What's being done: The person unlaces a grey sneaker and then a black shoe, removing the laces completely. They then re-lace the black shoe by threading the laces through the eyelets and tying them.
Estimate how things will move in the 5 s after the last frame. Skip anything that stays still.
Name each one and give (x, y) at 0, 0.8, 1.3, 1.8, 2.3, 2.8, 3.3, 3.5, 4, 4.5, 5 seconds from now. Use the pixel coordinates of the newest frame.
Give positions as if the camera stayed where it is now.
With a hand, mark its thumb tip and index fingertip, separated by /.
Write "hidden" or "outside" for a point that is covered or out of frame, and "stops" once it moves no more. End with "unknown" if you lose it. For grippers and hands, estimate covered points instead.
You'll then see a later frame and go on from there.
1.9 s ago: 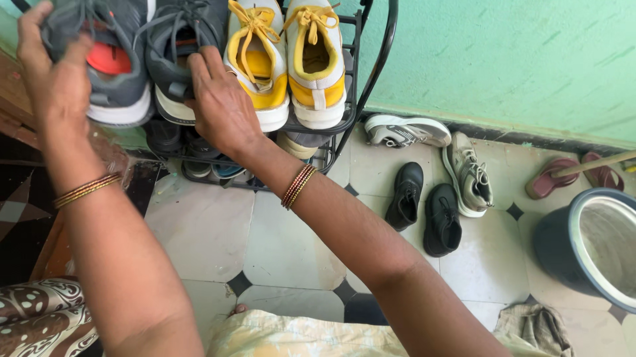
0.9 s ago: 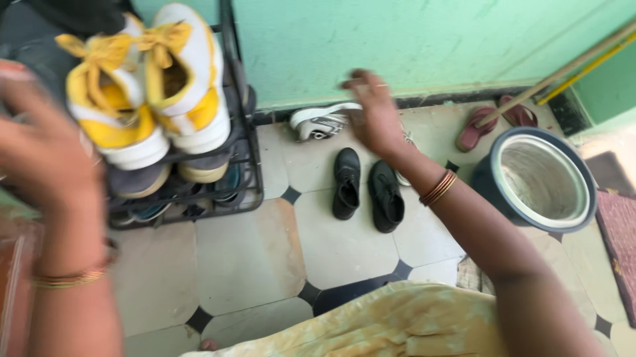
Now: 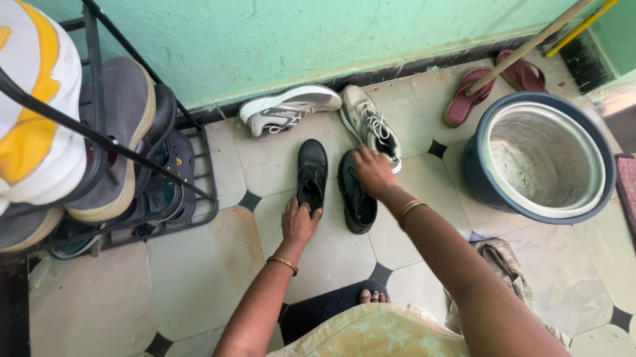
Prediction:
black lace-up shoe: (311, 178) (312, 192) (312, 202) (312, 200) (314, 198) (315, 203) (310, 204) (309, 203) (308, 202) (308, 199) (304, 198)
left hand: (321, 212)/(308, 207) (303, 195)/(304, 196) (309, 212)/(301, 203) (308, 214)/(300, 202) (306, 218)/(301, 204) (312, 208)/(305, 201) (305, 213)/(296, 207) (305, 213)/(295, 209) (308, 211)/(297, 204) (303, 202)/(300, 195) (275, 183)/(278, 183)
right hand: (364, 174)/(355, 152) (319, 201)/(315, 189) (311, 194)/(309, 189) (316, 195)/(314, 192) (329, 165)/(330, 164) (322, 196)/(320, 194) (310, 207)/(305, 202) (305, 194)/(309, 195) (305, 158)/(306, 162) (305, 168)/(315, 163) (316, 209)/(326, 214)

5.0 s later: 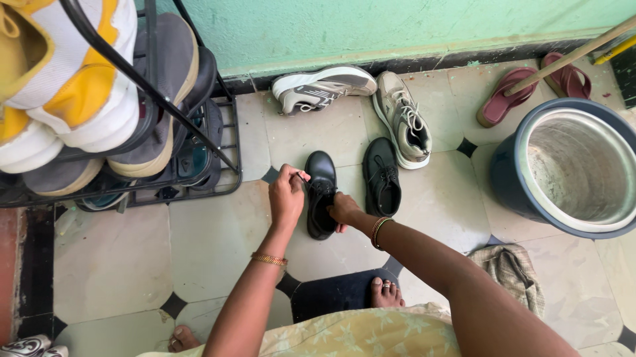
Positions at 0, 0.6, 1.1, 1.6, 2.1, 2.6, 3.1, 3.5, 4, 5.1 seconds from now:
black lace-up shoe: (320, 194) (306, 201) (308, 194) (310, 194) (310, 195) (311, 195) (310, 194) (312, 193) (304, 192) (304, 191)
left hand: (295, 176)/(298, 177) (268, 185)/(261, 176) (298, 201)/(306, 189) (289, 200)/(292, 202) (308, 208)/(304, 203) (295, 205)/(299, 204) (298, 207)/(299, 201) (298, 204)/(299, 197) (289, 196)/(294, 193) (301, 201)/(299, 200)
right hand: (328, 207)/(338, 213) (327, 221)/(331, 213) (294, 226)/(325, 202) (298, 227)/(322, 200) (302, 227)/(321, 200) (301, 229)/(322, 201) (301, 226)/(321, 200) (301, 225)/(321, 199) (299, 225)/(316, 196) (299, 225)/(314, 196)

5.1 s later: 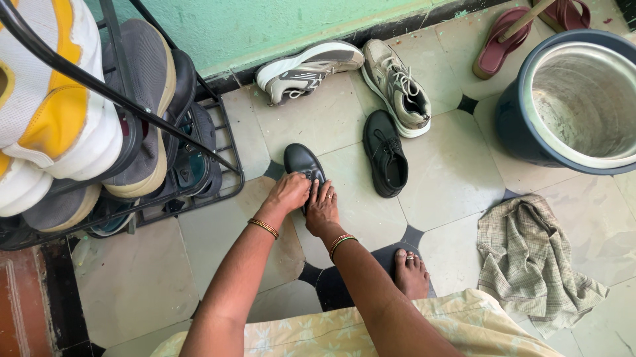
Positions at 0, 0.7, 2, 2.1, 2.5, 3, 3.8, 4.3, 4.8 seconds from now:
left hand: (306, 188)/(305, 187) (309, 186)/(307, 185) (305, 190)/(301, 189) (300, 189)/(297, 188) (307, 186)/(304, 187) (306, 188)/(301, 187) (301, 178)/(303, 179) (284, 181)/(285, 172) (283, 144)/(285, 136)
right hand: (309, 213)/(319, 181) (310, 215)/(318, 184) (312, 214)/(319, 181) (313, 213)/(319, 181) (311, 214)/(319, 181) (311, 213)/(319, 181) (311, 213)/(319, 181) (297, 217)/(308, 178) (302, 175)/(304, 177)

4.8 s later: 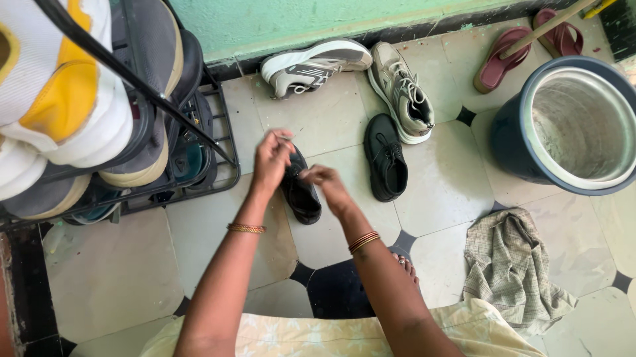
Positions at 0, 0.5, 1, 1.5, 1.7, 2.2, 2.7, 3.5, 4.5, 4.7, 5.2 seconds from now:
left hand: (289, 145)/(291, 136) (287, 173)/(282, 163) (293, 184)/(293, 186) (290, 183)/(288, 186) (289, 179)/(285, 190) (283, 178)/(265, 159) (295, 206)/(284, 190) (303, 187)/(297, 167) (301, 177)/(295, 176) (274, 170)/(275, 173) (303, 206)/(291, 190)
right hand: (305, 177)/(306, 179) (388, 147)/(385, 155) (302, 187)/(299, 183) (321, 195)/(332, 194) (368, 183)/(378, 178) (300, 194)/(304, 182) (303, 189)/(302, 186) (344, 165)/(341, 166) (322, 171)/(326, 169) (320, 175)/(321, 174) (308, 196)/(307, 188)

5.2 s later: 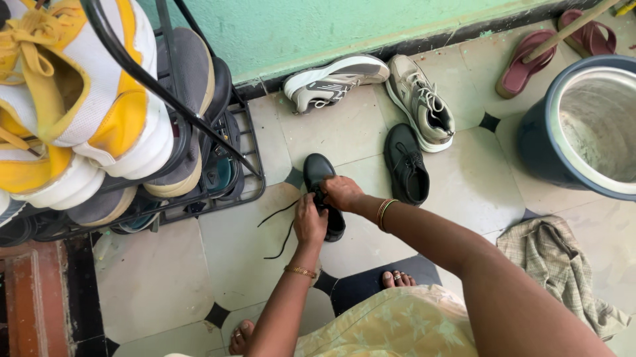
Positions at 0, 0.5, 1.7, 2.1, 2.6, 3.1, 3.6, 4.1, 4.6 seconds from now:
black lace-up shoe: (324, 196) (325, 195) (337, 202) (340, 198) (320, 185) stops
left hand: (323, 210)/(311, 195) (316, 209)/(308, 196) (324, 212)/(321, 200) (328, 200)/(326, 194) (304, 188)/(303, 181) (310, 194)/(306, 186) (313, 197)/(311, 182) (319, 190)/(317, 183) (315, 188)/(317, 186)
right hand: (327, 201)/(326, 193) (330, 194)/(330, 190) (355, 198)/(352, 198) (343, 199)/(345, 198) (352, 190)/(352, 192) (376, 174)/(381, 172) (402, 127)/(396, 137) (331, 206)/(344, 196) (333, 235)/(339, 215)

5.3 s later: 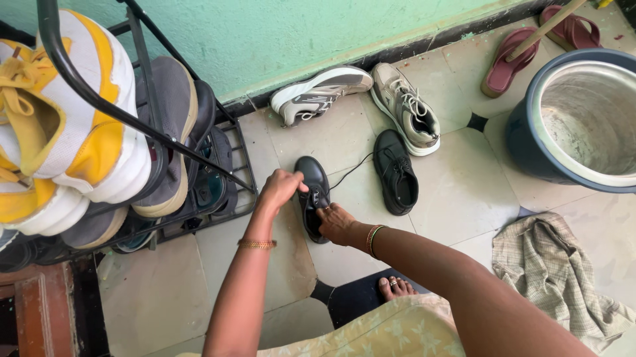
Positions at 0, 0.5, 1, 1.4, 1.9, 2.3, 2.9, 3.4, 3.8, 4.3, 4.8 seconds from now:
black lace-up shoe: (314, 198) (313, 194) (314, 196) (316, 195) (322, 199) (323, 202) (315, 189) (175, 233) outside (27, 199) (42, 263)
left hand: (299, 178)/(303, 189) (292, 173)/(297, 175) (300, 192)/(295, 185) (306, 199)/(306, 185) (316, 205)/(309, 196) (313, 208)/(310, 200) (301, 196)/(298, 185) (151, 220)/(129, 179) outside (24, 264)/outside (8, 264)/outside
right hand: (334, 234)/(334, 231) (325, 226)/(326, 223) (326, 200)/(323, 197) (329, 198)/(332, 198) (335, 179)/(338, 180) (312, 163)/(313, 169) (353, 120)/(355, 132) (182, 270)/(172, 251) (39, 272)/(29, 269) (96, 221)/(85, 209) (26, 232)/(24, 228)

